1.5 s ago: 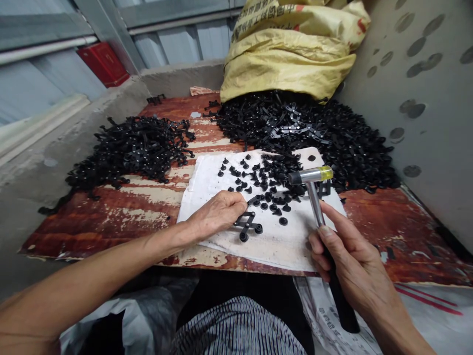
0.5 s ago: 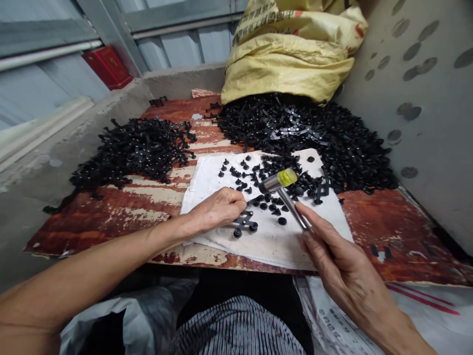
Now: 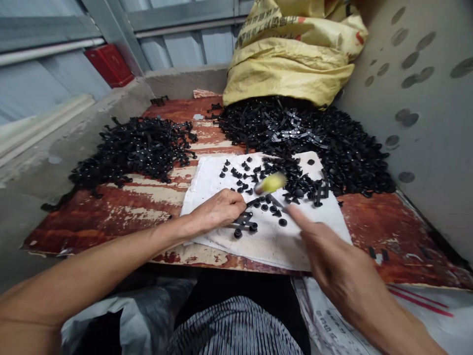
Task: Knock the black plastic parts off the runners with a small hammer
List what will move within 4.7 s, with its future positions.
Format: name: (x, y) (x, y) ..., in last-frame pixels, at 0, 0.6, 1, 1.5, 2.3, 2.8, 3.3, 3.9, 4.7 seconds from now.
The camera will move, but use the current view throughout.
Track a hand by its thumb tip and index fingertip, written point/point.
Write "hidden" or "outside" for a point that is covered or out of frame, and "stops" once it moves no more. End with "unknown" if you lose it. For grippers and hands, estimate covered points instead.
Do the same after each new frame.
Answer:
small hammer with yellow and black tips: (287, 212) (289, 218) (312, 226) (323, 226) (326, 226) (326, 225) (325, 224) (325, 224) (334, 223)
black plastic cross-shaped runner: (243, 219) (256, 250) (268, 223) (254, 222) stops
left hand: (243, 209)/(236, 217) (261, 234)/(245, 246) (247, 216)/(239, 235) (255, 217)/(246, 228) (260, 216)/(251, 226) (260, 215)/(250, 227) (261, 213)/(252, 222) (261, 214)/(248, 225) (259, 218)/(246, 224)
right hand: (310, 238)/(295, 202) (279, 229)/(272, 226) (293, 229)/(294, 241) (313, 228)/(306, 229) (316, 226)/(309, 226) (317, 227)/(308, 226) (316, 226)/(306, 225) (316, 227)/(307, 226) (327, 240)/(320, 200)

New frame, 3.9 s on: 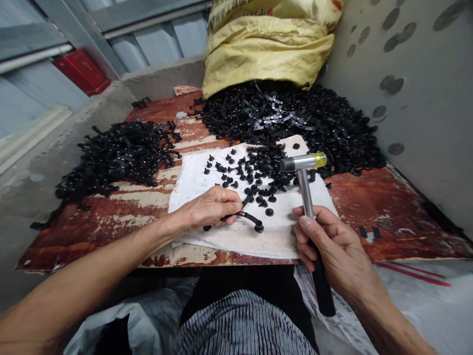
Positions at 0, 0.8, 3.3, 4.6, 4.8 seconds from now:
small hammer with yellow and black tips: (308, 209) (311, 208) (331, 199) (336, 227) (337, 223)
black plastic cross-shaped runner: hidden hidden hidden (282, 232) (245, 211)
left hand: (244, 207)/(231, 220) (243, 211)/(229, 219) (232, 80)/(233, 81) (300, 224)/(281, 227) (262, 205)/(249, 208)
right hand: (298, 213)/(292, 213) (307, 226)/(294, 185) (338, 207)/(317, 205) (319, 227)/(312, 224) (323, 224)/(316, 221)

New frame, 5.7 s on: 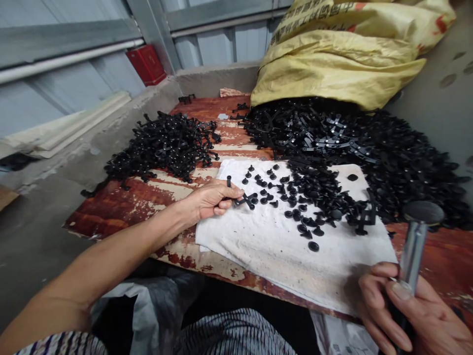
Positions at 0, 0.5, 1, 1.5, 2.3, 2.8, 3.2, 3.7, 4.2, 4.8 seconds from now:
small hammer with yellow and black tips: (408, 276) (408, 276) (383, 267) (359, 260) (275, 209) (304, 217) (336, 232) (355, 247) stops
left hand: (244, 196)/(240, 196) (246, 195)/(241, 196) (244, 196)/(242, 196) (242, 195)/(241, 195) (242, 196)/(237, 194) (243, 196)/(239, 194) (248, 199)/(242, 187) (254, 190)/(245, 186) (252, 193)/(246, 190) (254, 192)/(251, 192)

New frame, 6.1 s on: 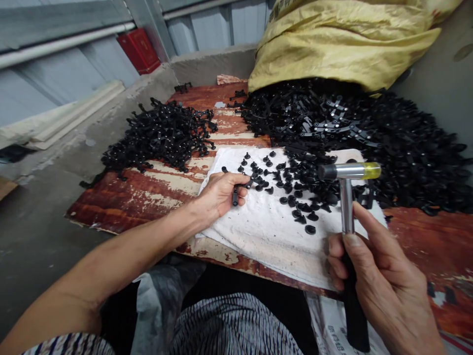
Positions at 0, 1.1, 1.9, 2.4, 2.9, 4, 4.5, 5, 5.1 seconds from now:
small hammer with yellow and black tips: (348, 230) (329, 217) (330, 216) (318, 214) (317, 201) (281, 202) (302, 206) (337, 227) (340, 227)
black plastic cross-shaped runner: (236, 187) (234, 185) (235, 186) (235, 186) (234, 186) (232, 186) (241, 211) (253, 210) (254, 209)
left hand: (249, 179)/(246, 178) (249, 179)/(244, 178) (250, 179)/(245, 179) (250, 179)/(243, 177) (249, 178)/(239, 173) (246, 177)/(241, 177) (248, 200)/(238, 207) (265, 199)/(251, 207) (267, 198)/(252, 207)
right hand: (344, 232)/(347, 201) (323, 225)/(321, 193) (326, 225)/(325, 191) (313, 227)/(306, 194) (310, 223)/(291, 181) (303, 227)/(283, 188) (324, 227)/(299, 197) (341, 241)/(329, 208) (343, 242)/(331, 209)

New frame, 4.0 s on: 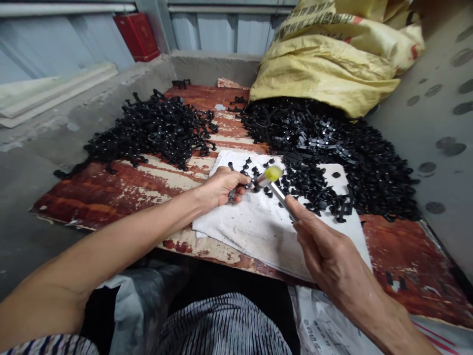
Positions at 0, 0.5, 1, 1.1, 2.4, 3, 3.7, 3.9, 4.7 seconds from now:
small hammer with yellow and black tips: (287, 205) (301, 209) (330, 228) (332, 229) (332, 233) (332, 232) (331, 219) (326, 216) (319, 220)
black plastic cross-shaped runner: (236, 187) (248, 212) (259, 212) (259, 211) (262, 211) (263, 212) (265, 212) (265, 212) (259, 206)
left hand: (249, 180)/(246, 180) (254, 202)/(246, 209) (270, 202)/(257, 209) (271, 201)/(259, 208) (275, 202)/(259, 208) (273, 203)/(259, 206) (270, 202)/(262, 208) (269, 202)/(261, 208) (269, 199)/(259, 202)
right hand: (305, 228)/(291, 193) (319, 229)/(298, 202) (333, 241)/(322, 213) (334, 242)/(324, 214) (335, 246)/(325, 218) (335, 247)/(326, 219) (334, 241)/(334, 202) (331, 242)/(332, 204) (326, 243)/(321, 205)

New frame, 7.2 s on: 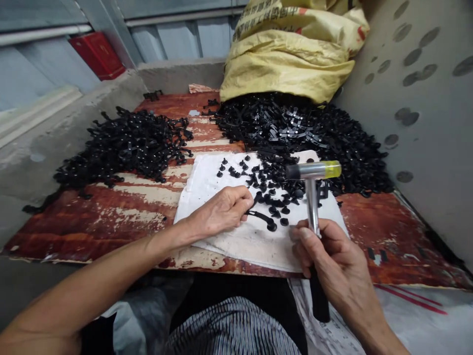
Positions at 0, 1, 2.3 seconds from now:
small hammer with yellow and black tips: (314, 223) (327, 226) (301, 211)
right hand: (298, 226)/(295, 230) (312, 223)/(312, 226) (311, 235)/(296, 196)

